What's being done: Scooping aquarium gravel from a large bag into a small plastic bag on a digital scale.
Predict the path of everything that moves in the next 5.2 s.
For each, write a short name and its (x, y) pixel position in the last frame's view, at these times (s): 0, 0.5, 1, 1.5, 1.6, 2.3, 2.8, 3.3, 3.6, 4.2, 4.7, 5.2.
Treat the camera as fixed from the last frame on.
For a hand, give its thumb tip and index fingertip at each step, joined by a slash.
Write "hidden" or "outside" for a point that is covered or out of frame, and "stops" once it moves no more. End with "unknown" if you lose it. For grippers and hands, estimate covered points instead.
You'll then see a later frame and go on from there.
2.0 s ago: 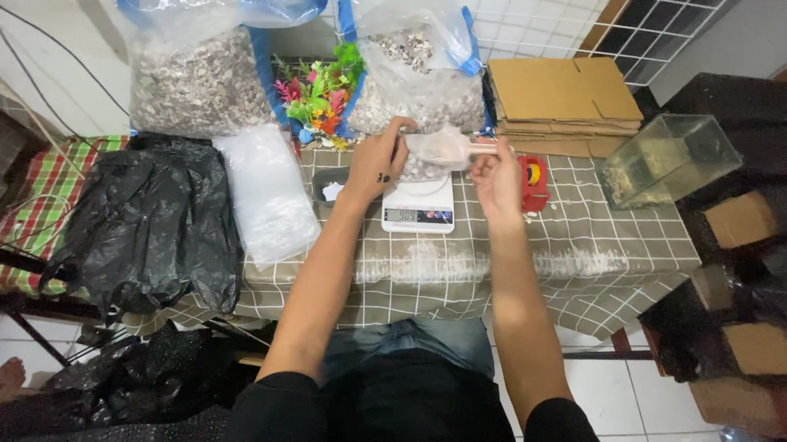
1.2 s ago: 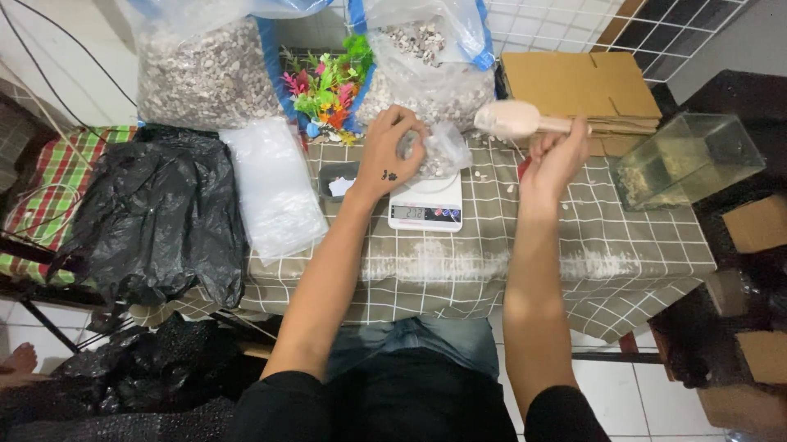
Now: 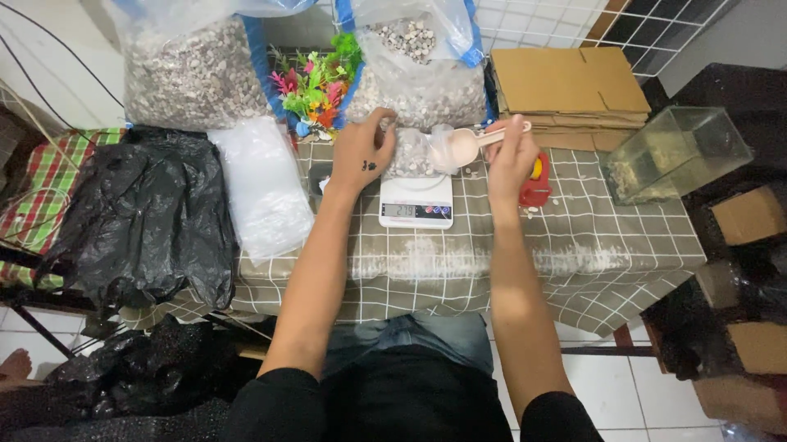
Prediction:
pink plastic scoop: (473, 142) (465, 140) (464, 141) (456, 143) (457, 142) (496, 71) (494, 102) (485, 142) (476, 144) (459, 142) (464, 140) (506, 126)
small clear plastic bag of gravel: (414, 153) (421, 151) (428, 155) (425, 152) (428, 150) (427, 155) (424, 152) (423, 156) (427, 158) (429, 155) stops
left hand: (390, 130)/(396, 121) (407, 167)/(416, 123) (411, 161)/(416, 130) (407, 170)/(415, 142) (412, 163)/(418, 134) (409, 142)/(417, 136) (385, 116)/(393, 111) (395, 138)/(402, 135) (394, 144)/(405, 139) (416, 172)/(414, 139) (432, 149)/(437, 117) (408, 132)/(419, 133)
right hand: (518, 118)/(486, 130) (499, 123)/(472, 133) (507, 114)/(474, 128) (501, 123)/(475, 133) (504, 122)/(478, 131) (536, 77)/(521, 71) (543, 105)/(519, 97) (536, 118)/(502, 129) (522, 125)/(491, 139) (505, 114)/(472, 127) (512, 119)/(481, 129) (570, 119)/(533, 121)

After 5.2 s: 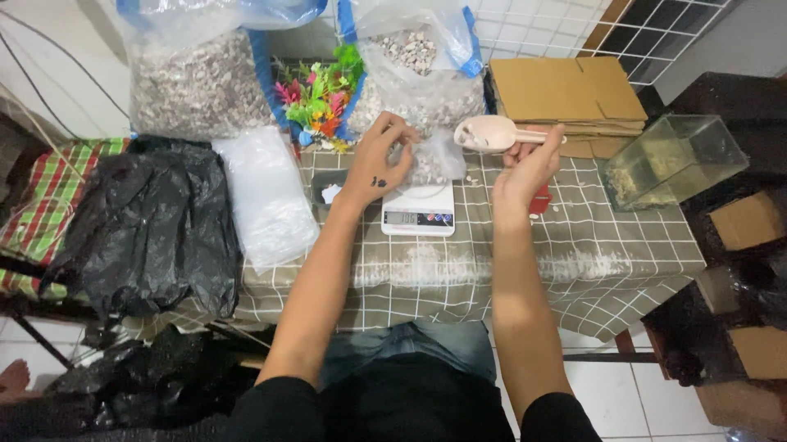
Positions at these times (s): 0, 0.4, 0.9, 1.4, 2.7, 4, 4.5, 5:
pink plastic scoop: (504, 134) (452, 56) (514, 140) (486, 152) (480, 147) (507, 127) (493, 156) (474, 154)
left hand: (408, 141)/(419, 141) (385, 128)/(395, 119) (375, 124)/(387, 112) (402, 151)/(401, 146) (425, 153)/(423, 153) (364, 116)/(373, 111) (396, 132)/(404, 124) (404, 173)/(407, 150)
right hand: (566, 126)/(530, 128) (460, 68)/(454, 54) (580, 141)/(544, 137) (532, 123)/(498, 138) (526, 124)/(493, 135) (548, 134)/(535, 124) (553, 148)/(518, 148) (512, 145)/(488, 150)

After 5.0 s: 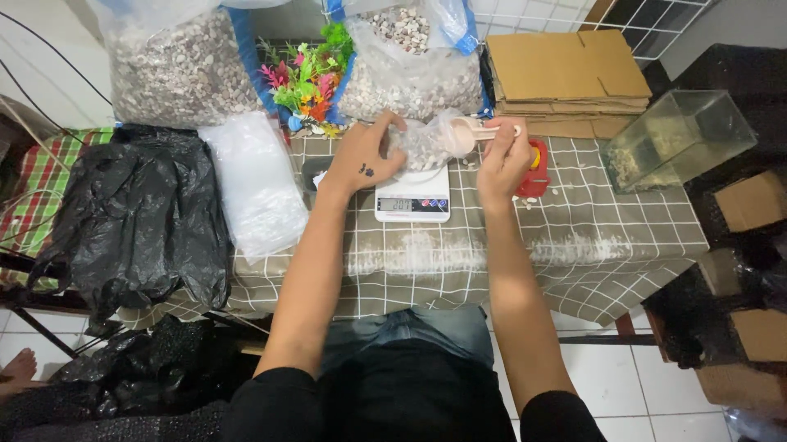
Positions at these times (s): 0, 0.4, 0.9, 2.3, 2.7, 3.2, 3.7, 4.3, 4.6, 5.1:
pink plastic scoop: (471, 134) (466, 139) (454, 137) (455, 37) (513, 104) (489, 131) (464, 128) (452, 133) (491, 128) (511, 121)
left hand: (398, 155)/(401, 130) (416, 171)/(406, 137) (412, 167)/(404, 134) (354, 97)/(358, 85) (351, 96)/(356, 86) (386, 117)/(390, 121) (396, 141)/(403, 126) (408, 161)/(401, 133) (397, 129)/(405, 117) (359, 99)/(367, 90)
right hand: (511, 123)/(485, 129) (515, 121)/(486, 130) (503, 114)/(470, 126) (454, 55)/(457, 31) (561, 117)/(537, 106) (550, 107)/(511, 119) (516, 107)/(484, 118) (503, 108)/(468, 120) (549, 112)/(512, 117) (579, 120)/(543, 118)

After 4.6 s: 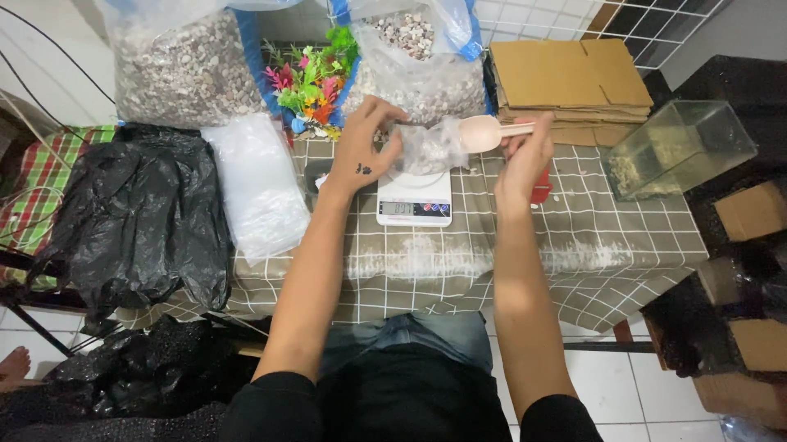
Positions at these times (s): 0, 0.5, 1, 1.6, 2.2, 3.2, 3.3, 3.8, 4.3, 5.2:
pink plastic scoop: (494, 131) (515, 125) (512, 105) (489, 52) (514, 83) (536, 113) (542, 122) (492, 141) (496, 135) (467, 139)
small clear plastic bag of gravel: (428, 149) (423, 147) (423, 147) (423, 147) (410, 125) (430, 150) (430, 150) (427, 152) (433, 145) (434, 151)
left hand: (401, 131)/(410, 119) (364, 99)/(372, 91) (359, 97)/(367, 87) (406, 111)/(408, 98) (409, 94)/(415, 80) (391, 103)/(399, 97) (388, 101)/(398, 98) (415, 126)/(416, 127) (448, 143)/(435, 128) (443, 149)/(444, 136)
right hand: (552, 116)/(516, 121) (583, 124)/(547, 122) (572, 117)/(541, 107) (508, 71)/(503, 55) (543, 100)/(530, 86) (606, 120)/(569, 112) (620, 125)/(575, 119) (557, 117)/(517, 127) (560, 126)/(525, 126) (494, 120)/(481, 132)

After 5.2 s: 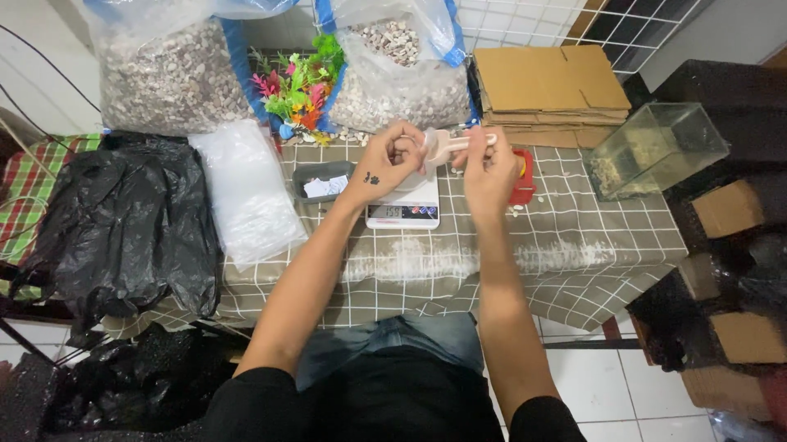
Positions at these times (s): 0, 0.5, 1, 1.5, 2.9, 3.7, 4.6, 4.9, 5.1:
pink plastic scoop: (450, 145) (454, 140) (443, 142) (458, 137) (485, 108) (460, 72) (415, 51) (446, 48) (475, 45)
left hand: (427, 155)/(428, 142) (388, 179)/(401, 140) (396, 167)/(401, 136) (396, 160)/(409, 127) (340, 117)/(347, 94) (384, 123)/(397, 100) (377, 96)/(392, 80) (375, 96)/(386, 72) (372, 78)/(384, 62)
right hand: (476, 127)/(463, 139) (492, 121)/(468, 132) (489, 116)/(460, 127) (504, 121)/(477, 127) (527, 118)/(509, 111) (499, 79)/(491, 70) (448, 48)/(430, 45) (492, 50)/(471, 44) (532, 43)/(511, 41)

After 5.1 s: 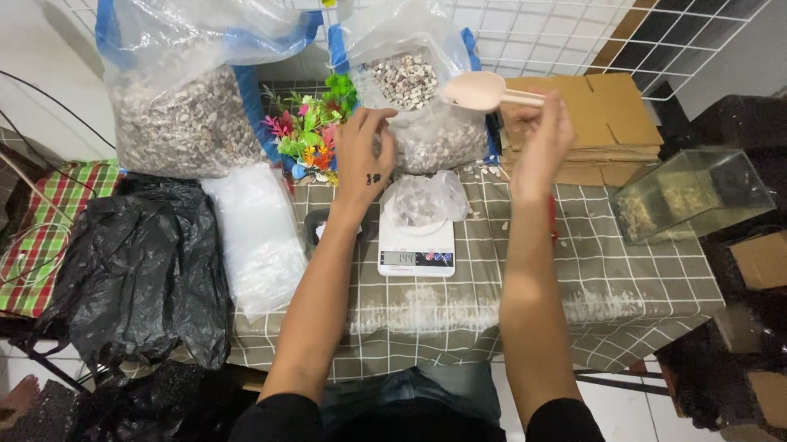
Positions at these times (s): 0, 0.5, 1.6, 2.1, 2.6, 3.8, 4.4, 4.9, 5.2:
pink plastic scoop: (494, 93) (484, 175) (486, 119) (486, 112) (445, 93) outside hidden hidden hidden
small clear plastic bag of gravel: (423, 200) (423, 200) (423, 200) (423, 200) (423, 200) (423, 200) (423, 200) (433, 146) (418, 142)
left hand: (385, 132)/(398, 116) (379, 126)/(392, 111) (383, 126)/(393, 121) (398, 129)/(403, 104) (414, 93)/(429, 82) (422, 22)/outside (403, 109)/(422, 105) (453, 181)/(446, 117) (407, 149)/(407, 133)
right hand: (555, 96)/(532, 91) (534, 149)/(503, 160) (524, 136)/(510, 122) (536, 129)/(518, 116) (449, 87)/(445, 87) (457, 27)/outside (429, 174)/(439, 98) (446, 110)/(460, 98) (461, 105)/(448, 102)

